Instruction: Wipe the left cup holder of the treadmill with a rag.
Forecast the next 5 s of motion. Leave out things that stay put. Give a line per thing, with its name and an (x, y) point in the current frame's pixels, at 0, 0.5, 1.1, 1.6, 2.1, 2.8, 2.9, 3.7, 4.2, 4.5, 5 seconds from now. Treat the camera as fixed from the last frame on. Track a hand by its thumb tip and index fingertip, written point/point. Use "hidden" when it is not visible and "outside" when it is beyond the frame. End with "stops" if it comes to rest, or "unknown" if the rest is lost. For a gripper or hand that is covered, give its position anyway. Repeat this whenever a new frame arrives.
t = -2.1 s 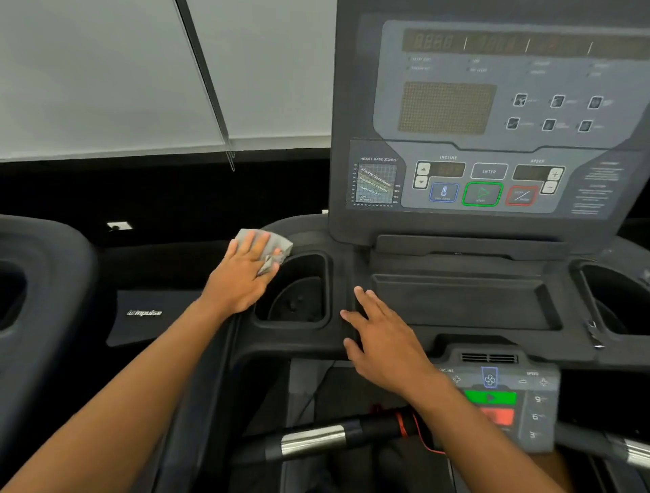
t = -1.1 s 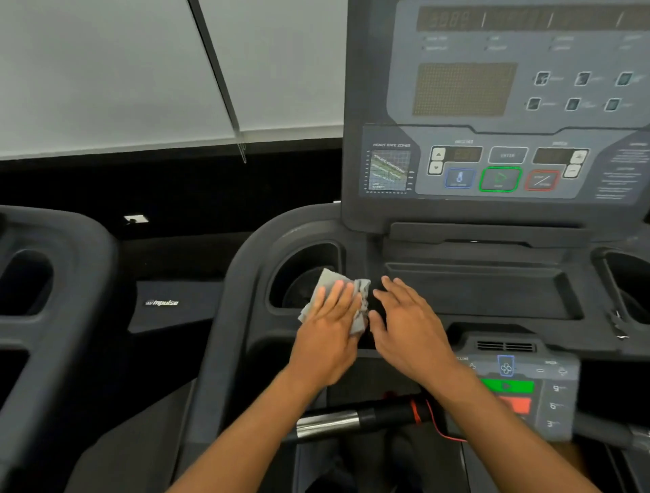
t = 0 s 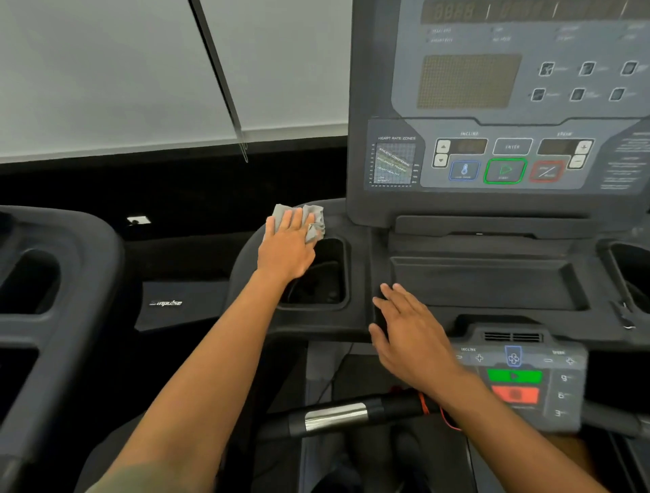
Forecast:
gray rag: (301, 222) (268, 253) (338, 265) (311, 277) (305, 268) (305, 271) (290, 257) (308, 262) (329, 264) (329, 286) (324, 268)
left hand: (307, 241)/(307, 212) (261, 258)/(261, 266) (350, 265)/(349, 289) (298, 264)/(306, 268) (286, 297)/(296, 290) (287, 245)/(293, 252) (271, 231)/(279, 237) (288, 239)/(298, 244) (330, 286)/(328, 277) (330, 297)/(329, 299) (332, 289)/(331, 265)
right hand: (371, 320)/(376, 290) (356, 317)/(363, 281) (362, 326)/(370, 290) (360, 327)/(367, 291) (359, 329)/(367, 292) (359, 331)/(366, 293) (359, 331)/(366, 293) (356, 334)/(363, 294) (357, 336)/(364, 294) (356, 338)/(362, 297) (365, 345)/(364, 302)

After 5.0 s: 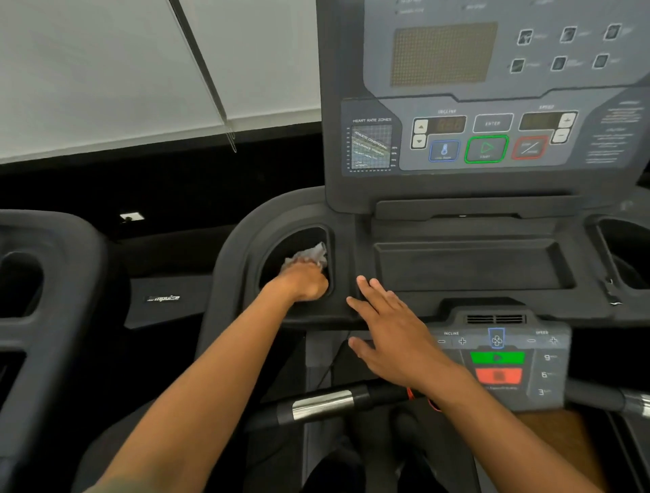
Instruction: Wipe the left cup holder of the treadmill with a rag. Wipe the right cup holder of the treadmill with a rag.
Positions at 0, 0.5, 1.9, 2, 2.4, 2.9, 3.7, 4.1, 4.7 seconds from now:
gray rag: (309, 257) (319, 284) (324, 292) (310, 293) (338, 290) (392, 281) outside (613, 302) (588, 224)
left hand: (317, 279)/(316, 254) (314, 289)/(323, 291) (325, 314)/(325, 297) (310, 326)/(316, 302) (347, 330)/(349, 297) (401, 292)/(403, 279) outside/(628, 268) (623, 289)/(596, 271) (606, 278)/(597, 265)
right hand: (348, 334)/(347, 290) (341, 329)/(346, 286) (370, 322)/(386, 278) (366, 322)/(382, 278) (366, 325)/(381, 278) (414, 322)/(418, 266) outside (604, 339)/(605, 305) (586, 241)/(585, 214)

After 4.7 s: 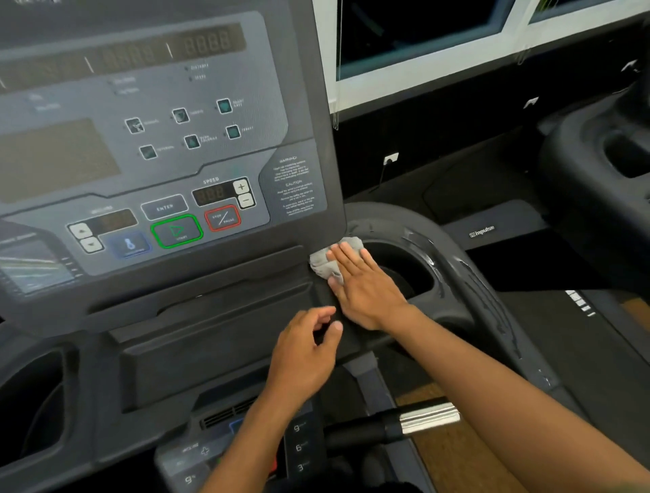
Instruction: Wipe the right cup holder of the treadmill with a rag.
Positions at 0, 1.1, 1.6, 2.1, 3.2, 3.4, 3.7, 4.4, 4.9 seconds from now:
gray rag: (333, 258) (396, 236) (346, 205) (445, 240) (480, 288) (527, 353) (602, 452) (582, 412) outside
left hand: (336, 320)/(335, 305) (348, 324)/(334, 300) (354, 331)/(330, 298) (357, 320)/(330, 297) (378, 311)/(359, 296) (375, 313)/(356, 298) (373, 314)/(357, 299) (527, 439)/(524, 394) (584, 476)/(580, 424)
right hand: (332, 277)/(332, 248) (395, 252)/(400, 228) (336, 234)/(328, 204) (450, 262)/(457, 234) (477, 305)/(496, 280) (526, 373)/(547, 345) (605, 484)/(632, 456) (583, 424)/(596, 404) outside

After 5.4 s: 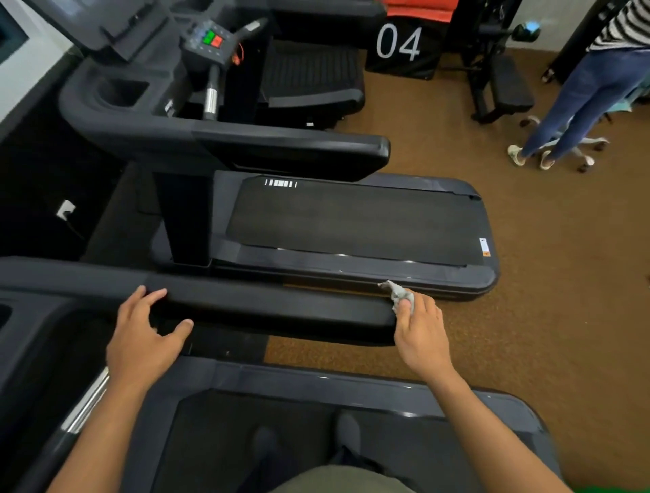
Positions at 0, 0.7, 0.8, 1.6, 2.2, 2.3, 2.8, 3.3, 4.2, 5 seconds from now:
gray rag: (400, 296) (244, 290) (241, 289) (373, 290) (212, 292) (225, 301) (272, 310) (185, 300) (177, 294) outside
left hand: (190, 322)/(166, 293) (167, 326)/(157, 296) (166, 327)/(159, 298) (155, 296)/(156, 286) (72, 303)/(129, 290) (71, 305)/(124, 293) (59, 335)/(113, 316) (73, 398)/(123, 372) (167, 367)/(177, 364) outside
right hand: (407, 300)/(401, 301) (217, 291)/(234, 282) (214, 291)/(228, 278) (374, 287)/(377, 303) (212, 322)/(195, 286) (240, 331)/(203, 304) (288, 342)/(247, 332) (203, 335)/(161, 325) (172, 313)/(157, 288) outside

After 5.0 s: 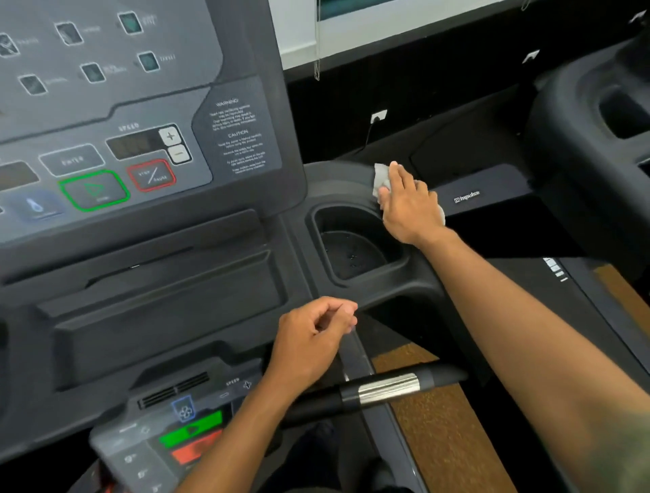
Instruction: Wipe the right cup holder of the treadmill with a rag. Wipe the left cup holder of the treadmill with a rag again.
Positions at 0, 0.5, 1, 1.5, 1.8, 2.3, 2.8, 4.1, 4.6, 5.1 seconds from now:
gray rag: (389, 186) (435, 302) (390, 242) (366, 275) (391, 193) (404, 259) (385, 243) (364, 230) (335, 275) (360, 245)
left hand: (345, 308)/(355, 309) (355, 295)/(366, 296) (336, 290)/(339, 277) (373, 267)/(366, 261) (389, 212)/(376, 194) (385, 268)/(386, 277) (400, 244)/(385, 249) (386, 247)/(371, 237) (367, 259)/(351, 256) (360, 214)/(347, 226)
right hand: (386, 190)/(397, 167) (407, 315)/(417, 281) (368, 238)/(365, 221) (381, 226)/(376, 235) (438, 196)/(436, 203) (395, 192)/(419, 191) stops

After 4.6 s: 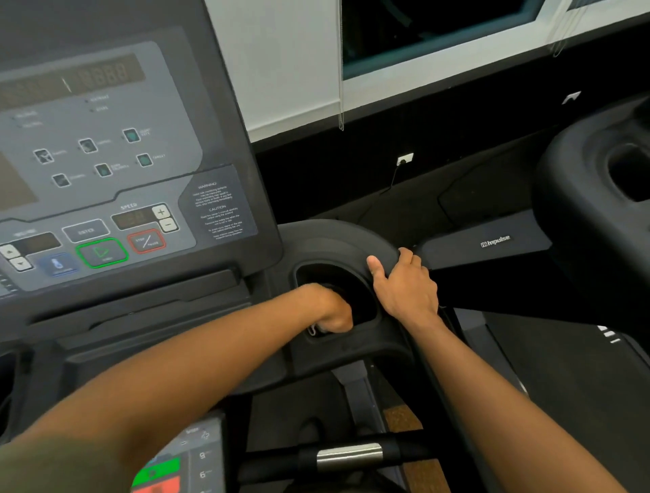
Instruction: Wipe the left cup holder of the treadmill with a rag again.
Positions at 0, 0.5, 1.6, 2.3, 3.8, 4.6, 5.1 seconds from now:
gray rag: (314, 329) (337, 303) (339, 290) hidden (353, 310) (354, 281) (329, 298)
left hand: (344, 316)/(333, 310) (337, 273)/(327, 283) (318, 307)/(307, 308) (318, 306)/(325, 299) (353, 313)/(339, 323) (354, 293)/(355, 298) (317, 313)/(318, 308)

